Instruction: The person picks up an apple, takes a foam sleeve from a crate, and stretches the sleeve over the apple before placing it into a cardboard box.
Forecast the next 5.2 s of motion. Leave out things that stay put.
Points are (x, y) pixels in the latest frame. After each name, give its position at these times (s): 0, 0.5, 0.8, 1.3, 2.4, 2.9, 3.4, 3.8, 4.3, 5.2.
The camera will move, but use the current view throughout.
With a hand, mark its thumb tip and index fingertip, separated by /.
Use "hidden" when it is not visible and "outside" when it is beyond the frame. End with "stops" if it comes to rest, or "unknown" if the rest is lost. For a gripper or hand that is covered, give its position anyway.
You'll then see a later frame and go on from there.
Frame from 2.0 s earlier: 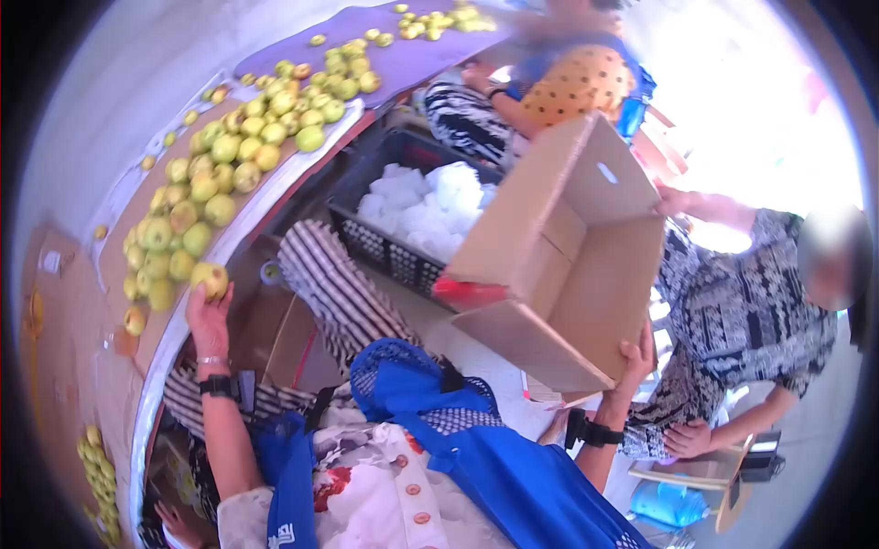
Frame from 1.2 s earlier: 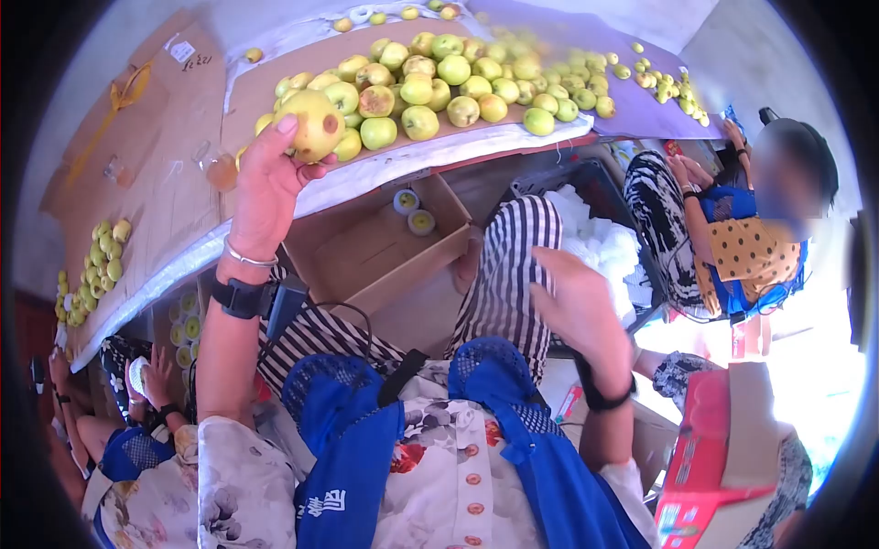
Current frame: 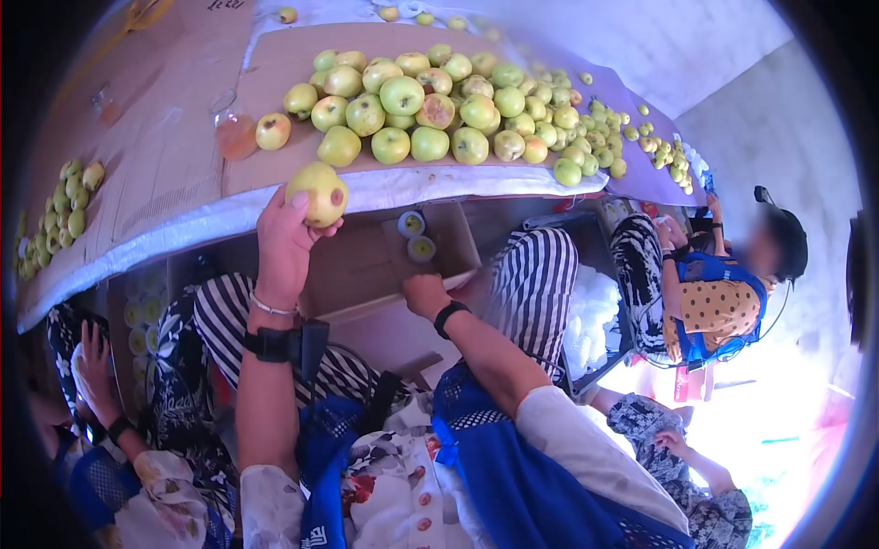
yellow apple with brown spots: (317, 195) (329, 190) (363, 194) (383, 191) (422, 203) (460, 232) (512, 307) (476, 174) (530, 167) (481, 170)
white foam net sleeve: hidden hidden hidden hidden hidden hidden (590, 354) (597, 312) (604, 309) (584, 315)
plain brown cardboard box: (389, 261) (392, 260) (397, 265) (401, 265) (406, 259) (465, 253) stops
left hand: (297, 193)/(320, 180) (309, 186)/(330, 179) (354, 187)/(366, 180) (371, 185)/(382, 179) (415, 195)/(420, 190) (461, 208)/(468, 224) (522, 283)/(526, 297) (506, 176)/(480, 159) (550, 184)/(542, 145) (504, 170)/(468, 158)
right hand: (414, 297)/(413, 295) (412, 309)/(410, 308) (421, 306)/(419, 305) (420, 313)/(418, 311) (419, 297)/(416, 294) (608, 293)/(604, 285) (593, 351)/(595, 347) (604, 314)/(604, 299) (606, 307)/(606, 297) (587, 312)/(588, 302)

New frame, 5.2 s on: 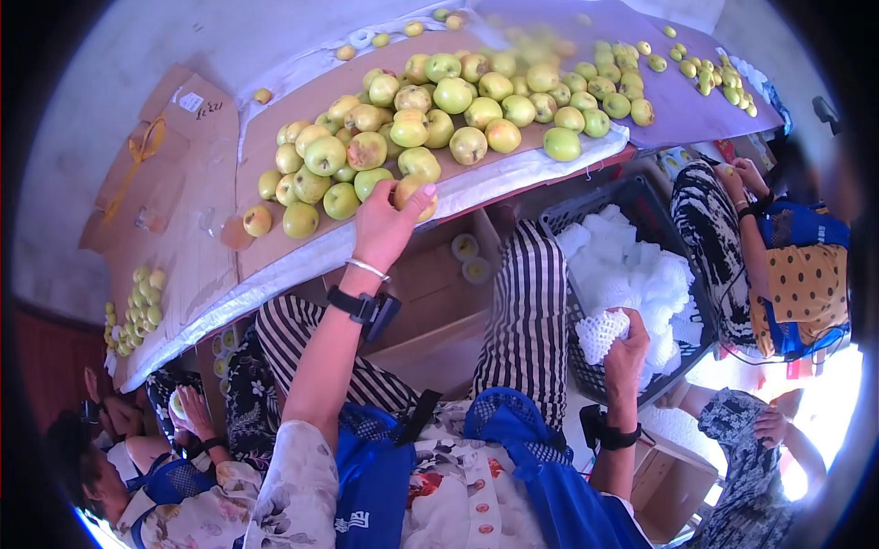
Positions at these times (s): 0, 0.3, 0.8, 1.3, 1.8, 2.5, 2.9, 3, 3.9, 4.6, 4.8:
white foam net sleeve: (602, 334) (607, 335) (611, 329) (566, 318) (557, 328) (546, 334) (533, 326) (531, 328) (501, 304) (521, 305) (506, 333)
left hand: (429, 192)/(402, 190) (426, 191)/(392, 179) (396, 197)/(369, 185) (539, 315)/(543, 307) (537, 325)/(539, 324) (534, 337)/(532, 335) (516, 319)/(522, 309) (518, 328)/(527, 314) (473, 287)/(467, 283) (503, 351)/(515, 280) (510, 319)/(534, 310)
right hand: (604, 329)/(607, 315) (610, 326)/(613, 315) (615, 325)/(618, 312) (555, 308)/(564, 292) (564, 324)/(564, 302) (568, 317)/(578, 313) (550, 327)/(561, 319) (550, 324)/(559, 316) (599, 314)/(605, 297) (510, 361)/(510, 369) (491, 386)/(494, 392)

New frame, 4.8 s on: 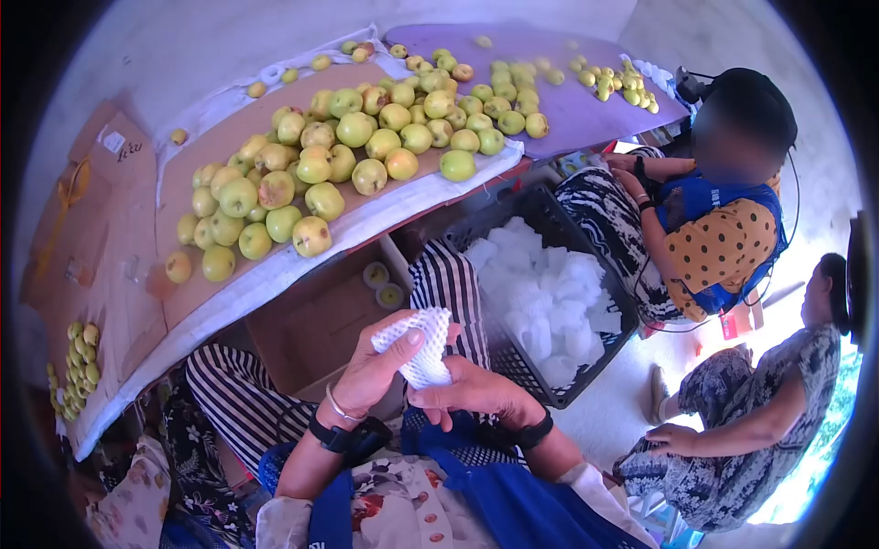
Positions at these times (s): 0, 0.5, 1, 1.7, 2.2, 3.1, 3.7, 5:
green apple: (457, 165) (457, 165) (457, 165) (457, 165) (457, 165) (464, 172) (424, 286) (493, 347)
white foam net sleeve: (419, 346) (405, 344) (380, 360) (426, 371) (384, 268) (375, 290) (391, 306) (433, 328)
left hand: (419, 332)/(441, 321) (398, 312)/(415, 324) (361, 328)/(391, 365) (497, 388)/(466, 408) (350, 260)/(389, 235) (381, 285)/(380, 278) (385, 294)/(400, 275) (444, 321)/(419, 302)
right hand: (416, 397)/(420, 403) (410, 388)/(409, 377) (391, 379)/(393, 364) (376, 310)/(406, 327) (392, 311)/(407, 312) (456, 180)/(480, 174) (435, 316)/(441, 250) (509, 360)/(487, 330)

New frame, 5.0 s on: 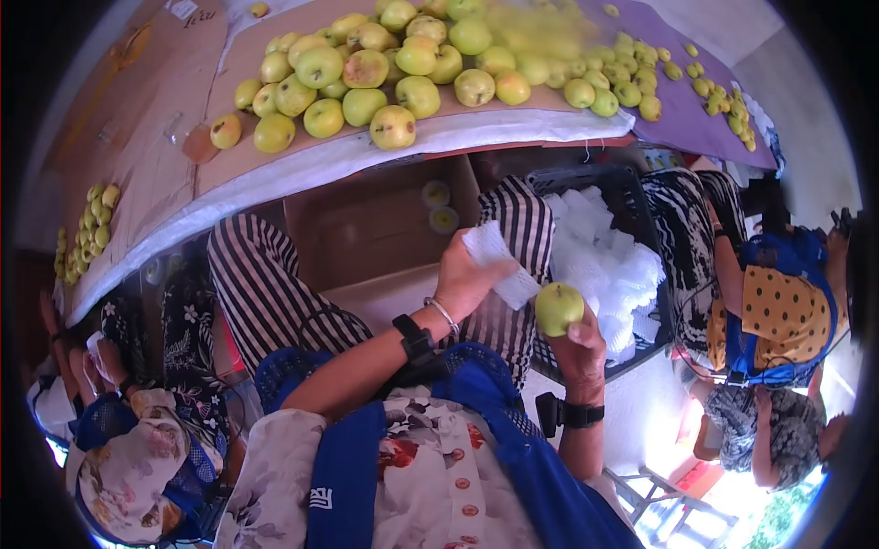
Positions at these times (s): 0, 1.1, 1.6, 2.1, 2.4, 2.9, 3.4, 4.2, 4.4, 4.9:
green apple: (559, 309) (578, 315) (563, 319) (548, 323) (544, 300) (548, 287) (532, 282) (514, 274) (516, 277) (512, 282)
white foam net sleeve: (500, 266) (510, 274) (520, 287) (516, 263) (512, 256) (543, 258) (531, 251) (519, 259) (518, 263) (514, 274)
left hand: (514, 263)/(493, 234) (526, 297)/(518, 283) (511, 275)/(509, 276) (521, 291)/(528, 286) (512, 283)/(517, 279) (519, 300)/(518, 277) (514, 296)/(500, 267) (508, 281)/(500, 248) (513, 290)/(506, 251) (512, 288)/(514, 248)
right hand: (574, 329)/(556, 289) (595, 328)/(568, 295) (575, 333)/(543, 294) (538, 350)/(545, 304) (525, 322)/(548, 280) (539, 292)/(556, 271) (525, 293)/(552, 269) (525, 293)/(544, 281) (528, 293)/(540, 284) (538, 289)/(539, 284)

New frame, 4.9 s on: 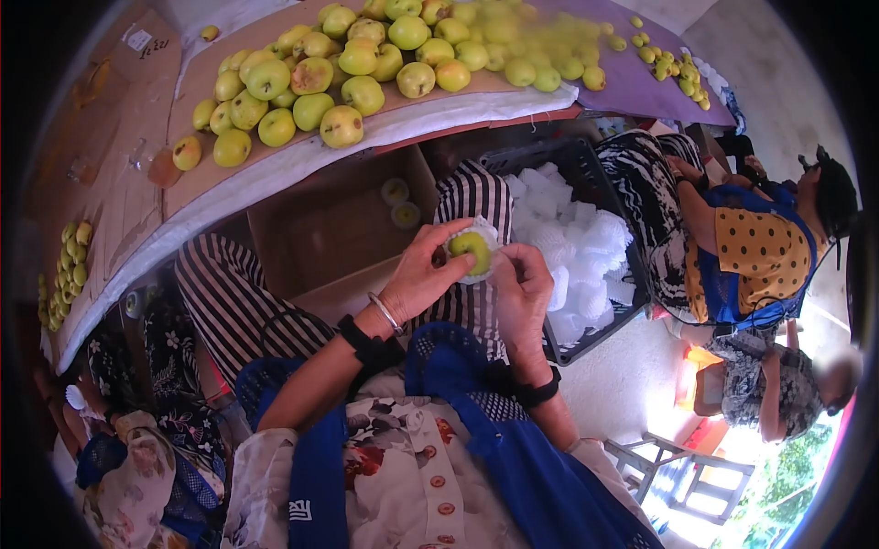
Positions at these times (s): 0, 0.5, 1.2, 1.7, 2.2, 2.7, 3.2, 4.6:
green apple: (468, 253) (436, 239) (428, 250) (432, 245) (439, 242) (447, 262) (446, 256) (467, 259)
white foam net sleeve: (472, 247) (447, 237) (452, 251) (446, 251) (444, 239) (440, 269) (440, 262) (464, 262)
left hand: (471, 261)/(469, 223) (426, 214)/(431, 213) (402, 225)/(427, 217) (425, 230)/(421, 211) (447, 239)/(442, 215) (430, 233)/(454, 236) (415, 223)/(451, 220) (407, 212)/(457, 220)
right hand: (497, 258)/(498, 253) (530, 239)/(515, 230) (470, 264)/(474, 256) (461, 279)/(471, 243) (450, 269)/(457, 220) (478, 259)/(478, 248) (474, 267)/(469, 258) (458, 298)/(537, 204)

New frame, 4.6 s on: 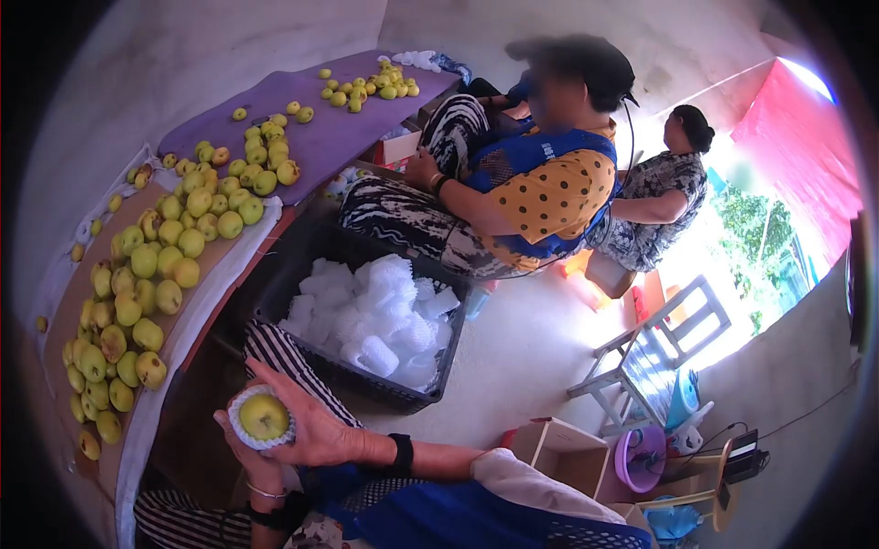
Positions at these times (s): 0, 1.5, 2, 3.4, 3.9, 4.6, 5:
right hand: (268, 449)/(257, 357) (286, 399)/(267, 358) (285, 390)/(267, 358) (371, 355)/(371, 348) (408, 354)/(428, 332) (345, 297)/(354, 264) (412, 317)/(416, 307)

